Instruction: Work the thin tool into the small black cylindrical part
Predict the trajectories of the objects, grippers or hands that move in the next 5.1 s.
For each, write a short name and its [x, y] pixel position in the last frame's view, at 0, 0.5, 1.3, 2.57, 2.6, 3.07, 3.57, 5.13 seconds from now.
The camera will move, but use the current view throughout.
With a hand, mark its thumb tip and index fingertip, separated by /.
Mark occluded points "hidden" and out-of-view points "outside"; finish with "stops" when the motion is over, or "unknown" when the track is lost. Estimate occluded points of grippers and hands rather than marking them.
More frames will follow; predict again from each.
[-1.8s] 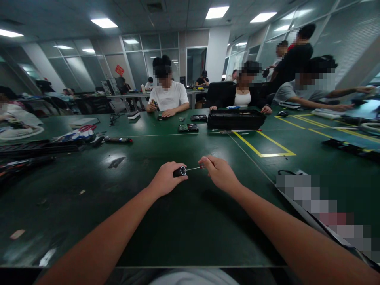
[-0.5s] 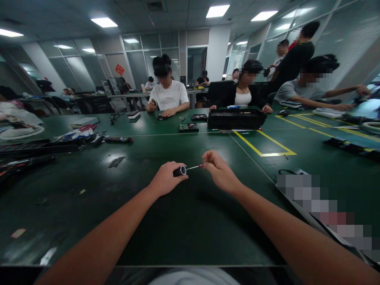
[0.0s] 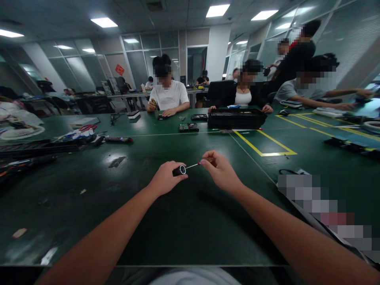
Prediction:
thin red-handled screwdriver: [199, 163] [202, 161] [198, 165] [209, 157] [210, 156] [215, 150] [213, 152] [208, 156]
small black cylindrical part: [180, 170] [181, 171] [179, 170] [176, 165] [176, 164] [186, 157] [186, 154] hidden
left hand: [187, 176]/[186, 168] [187, 177]/[187, 168] [186, 176]/[185, 166] [183, 168]/[181, 165] [182, 167]/[180, 163] [193, 160]/[191, 158] [192, 156]/[191, 155] unknown
right hand: [201, 161]/[201, 159] [207, 153]/[206, 157] [202, 160]/[198, 163] [216, 150]/[213, 153] [217, 149]/[215, 152] [225, 145]/[221, 147] [221, 146]/[218, 148] [214, 150]/[211, 153]

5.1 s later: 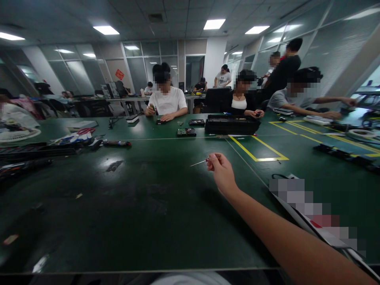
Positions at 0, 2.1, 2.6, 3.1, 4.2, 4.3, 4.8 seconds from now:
thin red-handled screwdriver: [205, 161] [204, 163] [204, 164] [202, 170] [199, 164] [198, 165] [198, 170]
right hand: [211, 155]/[208, 158] [210, 155]/[207, 159] [209, 156]/[206, 160] [201, 159]/[201, 165] [205, 160]/[202, 159] [204, 160]/[201, 160] [200, 163]/[209, 177]

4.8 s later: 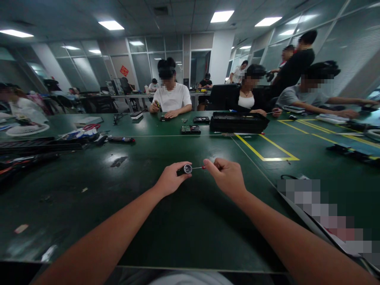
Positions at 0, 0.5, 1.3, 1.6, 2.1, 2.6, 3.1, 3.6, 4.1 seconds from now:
thin red-handled screwdriver: [202, 168] [201, 165] [202, 167] [203, 167] [204, 162] [207, 162] [202, 166] [207, 162] [209, 160]
left hand: [190, 175]/[192, 164] [188, 175]/[191, 164] [189, 175]/[191, 165] [189, 176]/[192, 165] [189, 174]/[192, 164] [191, 175]/[193, 164] [192, 177]/[194, 166] [188, 171]/[188, 163] [190, 167]/[187, 168]
right hand: [205, 161]/[215, 175] [202, 166]/[203, 166] [205, 162]/[201, 159] [207, 163]/[203, 161] [211, 156]/[209, 158] [215, 154]/[211, 156] [205, 162]/[203, 164] [210, 158]/[208, 160] [213, 156]/[210, 158]

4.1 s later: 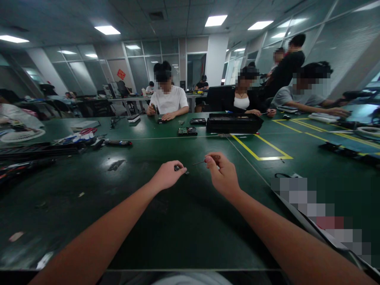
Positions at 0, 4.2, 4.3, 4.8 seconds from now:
small black cylindrical part: hidden [62, 159] [92, 154] [177, 163]
left hand: [186, 168]/[184, 170] [74, 157]/[76, 151] [90, 154]/[94, 148] [180, 168]/[180, 160]
right hand: [207, 158]/[205, 159] [200, 163]/[197, 159] [201, 162]/[197, 159] [205, 160]/[204, 163]

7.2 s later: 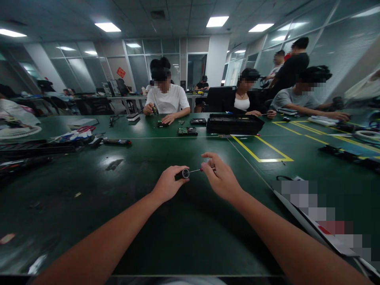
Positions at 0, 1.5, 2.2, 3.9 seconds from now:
thin red-handled screwdriver: [201, 169] [203, 166] [208, 161] [207, 161]
small black cylindrical part: [183, 174] [186, 175] [180, 169] [84, 161]
small round metal insert: [186, 173] [189, 174] [199, 180] hidden
left hand: [187, 180]/[190, 169] [189, 180]/[192, 168] [185, 172]/[185, 162] [83, 158]/[89, 156]
right hand: [204, 164]/[200, 158] [206, 160]/[205, 163] [212, 157]/[210, 158] [211, 157]/[208, 158]

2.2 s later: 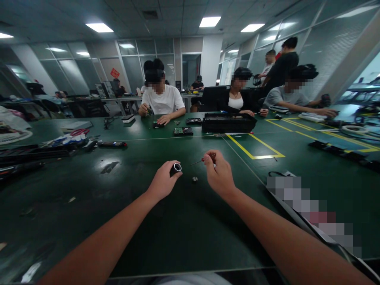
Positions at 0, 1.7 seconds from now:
small black cylindrical part: [176, 169] [77, 165]
left hand: [180, 172]/[180, 162] [76, 162]/[83, 160]

